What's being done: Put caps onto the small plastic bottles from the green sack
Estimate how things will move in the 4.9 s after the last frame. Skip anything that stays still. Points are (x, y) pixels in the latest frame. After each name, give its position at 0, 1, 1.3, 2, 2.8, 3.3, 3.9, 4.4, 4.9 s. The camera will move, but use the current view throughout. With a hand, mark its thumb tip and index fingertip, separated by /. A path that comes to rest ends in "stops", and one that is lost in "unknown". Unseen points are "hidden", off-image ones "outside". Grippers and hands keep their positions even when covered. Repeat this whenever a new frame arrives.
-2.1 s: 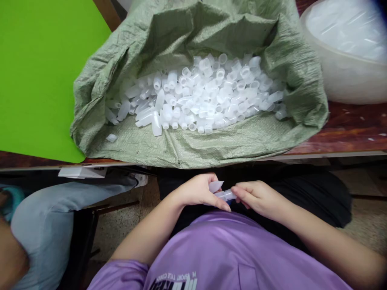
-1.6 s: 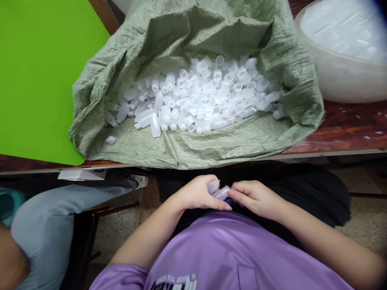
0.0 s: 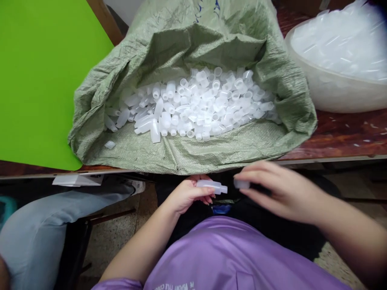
small translucent plastic bottle: (210, 187) (217, 191) (220, 191) (213, 182) hidden hidden hidden hidden hidden
translucent plastic cap: (241, 183) (229, 192) (231, 193) hidden hidden hidden hidden hidden hidden
translucent plastic cap: hidden hidden hidden hidden hidden hidden (265, 118) (259, 135) (256, 135)
left hand: (216, 191)/(213, 185) (216, 184)/(219, 191) (217, 183)/(219, 191) (213, 174)/(214, 187) (217, 174)/(215, 173) (149, 164)/(158, 163) (135, 144)/(133, 138) (224, 144)/(217, 127) (139, 124)/(115, 103)
right hand: (248, 188)/(236, 178) (231, 189)/(227, 198) (228, 185)/(225, 189) (220, 180)/(224, 189) (226, 170)/(228, 177) unknown

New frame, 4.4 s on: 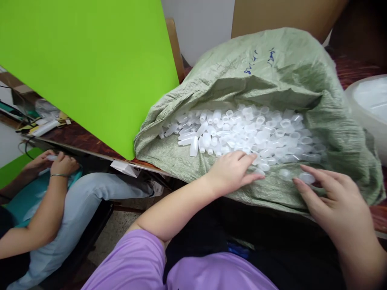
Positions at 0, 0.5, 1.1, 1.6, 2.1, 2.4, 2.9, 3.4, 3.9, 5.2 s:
handful of small plastic bottles: hidden hidden hidden (189, 134) (199, 165) (230, 227) (231, 230) (235, 223) (234, 220) (245, 225)
translucent plastic cap: (307, 178) (304, 177) (308, 179) (308, 180) (292, 192) (254, 219) (244, 238) (251, 235) (249, 234) hidden
translucent plastic cap: hidden (292, 185) (292, 185) (292, 185) (292, 185) (292, 185) (292, 185) (292, 185) (292, 185) (296, 191)
left hand: (265, 176)/(259, 157) (185, 136)/(173, 117) (189, 147)/(192, 124) (190, 144)/(189, 128) (201, 173)/(203, 150) (231, 246)/(246, 215) (222, 252)/(244, 250) (228, 242)/(240, 233) (233, 238)/(240, 229) (259, 249)/(249, 228)
right hand: (297, 183)/(302, 168) (298, 182)/(301, 168) (300, 183)/(305, 170) (301, 184)/(307, 171) (280, 204)/(281, 185) (261, 230)/(245, 213) (260, 251)/(245, 242) (254, 240)/(248, 234) (249, 239)/(245, 232) (290, 198)/(286, 183)

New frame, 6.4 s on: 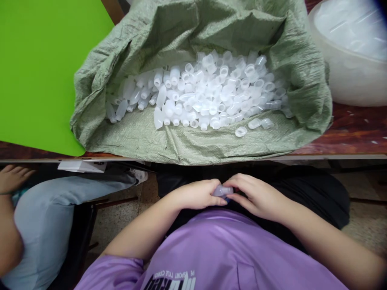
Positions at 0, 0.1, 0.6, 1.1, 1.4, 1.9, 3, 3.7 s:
handful of small plastic bottles: (220, 192) (220, 192) (218, 193) (218, 188) (220, 187) (209, 182) (209, 180) (207, 184)
translucent plastic cap: (255, 123) (255, 123) (255, 123) (255, 123) (255, 123) (225, 190) (227, 180) (219, 189)
left hand: (228, 206)/(221, 197) (227, 204)/(220, 197) (227, 207)/(220, 199) (224, 199)/(222, 192) (233, 196)/(228, 188) (217, 172)/(218, 179) (215, 175)/(215, 172) (217, 182)/(215, 184)
right hand: (228, 196)/(222, 187) (229, 187)/(229, 191) (226, 196)/(221, 192) (226, 183)/(225, 180) (263, 123)/(269, 111) (231, 199)/(220, 192) (227, 186)/(226, 180) (220, 185)/(224, 197)

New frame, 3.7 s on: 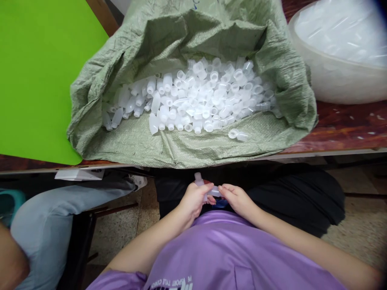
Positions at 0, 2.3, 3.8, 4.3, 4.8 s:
translucent plastic cap: (242, 136) (249, 134) (249, 136) (250, 136) (242, 161)
right hand: (218, 187)/(222, 199) (244, 139)/(245, 129) (244, 141)/(246, 130) (246, 141)/(247, 130) unknown

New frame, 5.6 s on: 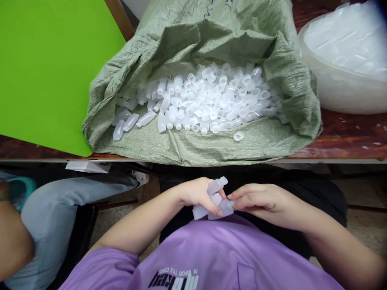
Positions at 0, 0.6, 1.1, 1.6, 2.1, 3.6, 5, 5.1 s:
translucent plastic cap: (230, 205) (230, 193) (226, 200) (229, 208) hidden hidden hidden hidden
translucent plastic cap: (238, 136) (238, 136) (238, 136) (238, 136) (238, 136) hidden (230, 188) (227, 188)
handful of small plastic bottles: (215, 200) (213, 192) (215, 195) (217, 201) (221, 196) (218, 203) (214, 195) (214, 195)
left hand: (221, 221)/(224, 205) (219, 206)/(220, 197) (219, 209)/(220, 200) (220, 219)/(221, 210) (222, 210)/(220, 204) (220, 222)/(226, 210) (214, 211)/(218, 200) (214, 210)/(217, 199)
right hand: (244, 211)/(232, 214) (235, 201)/(235, 202) (229, 198)/(227, 198) (228, 211)/(235, 210) (224, 194)/(229, 205) (247, 197)/(223, 192) (228, 192)/(224, 190) (229, 191)/(225, 191)

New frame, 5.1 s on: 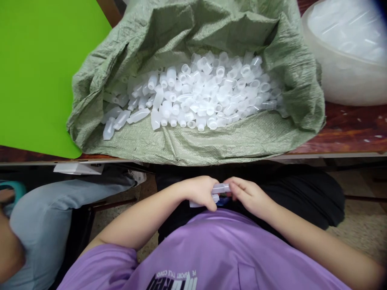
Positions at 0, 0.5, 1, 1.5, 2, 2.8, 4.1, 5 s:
translucent plastic cap: (226, 188) (226, 192) (221, 193) (224, 183) (230, 177) hidden hidden hidden
handful of small plastic bottles: (212, 194) (212, 197) (214, 194) (215, 185) (217, 191) (215, 189) (215, 183) (216, 185)
left hand: (212, 210)/(215, 199) (212, 214)/(214, 202) (211, 200)/(213, 195) (212, 191)/(219, 171) (224, 207)/(216, 169) (220, 199)/(213, 170) (224, 192)/(214, 195) (225, 197)/(221, 194)
right hand: (228, 190)/(223, 190) (225, 198)/(225, 189) (223, 197)/(232, 204) (228, 180)/(235, 193) (227, 176)/(225, 177) (218, 193)/(219, 192) (337, 141)/(352, 129) (223, 131)/(221, 121)

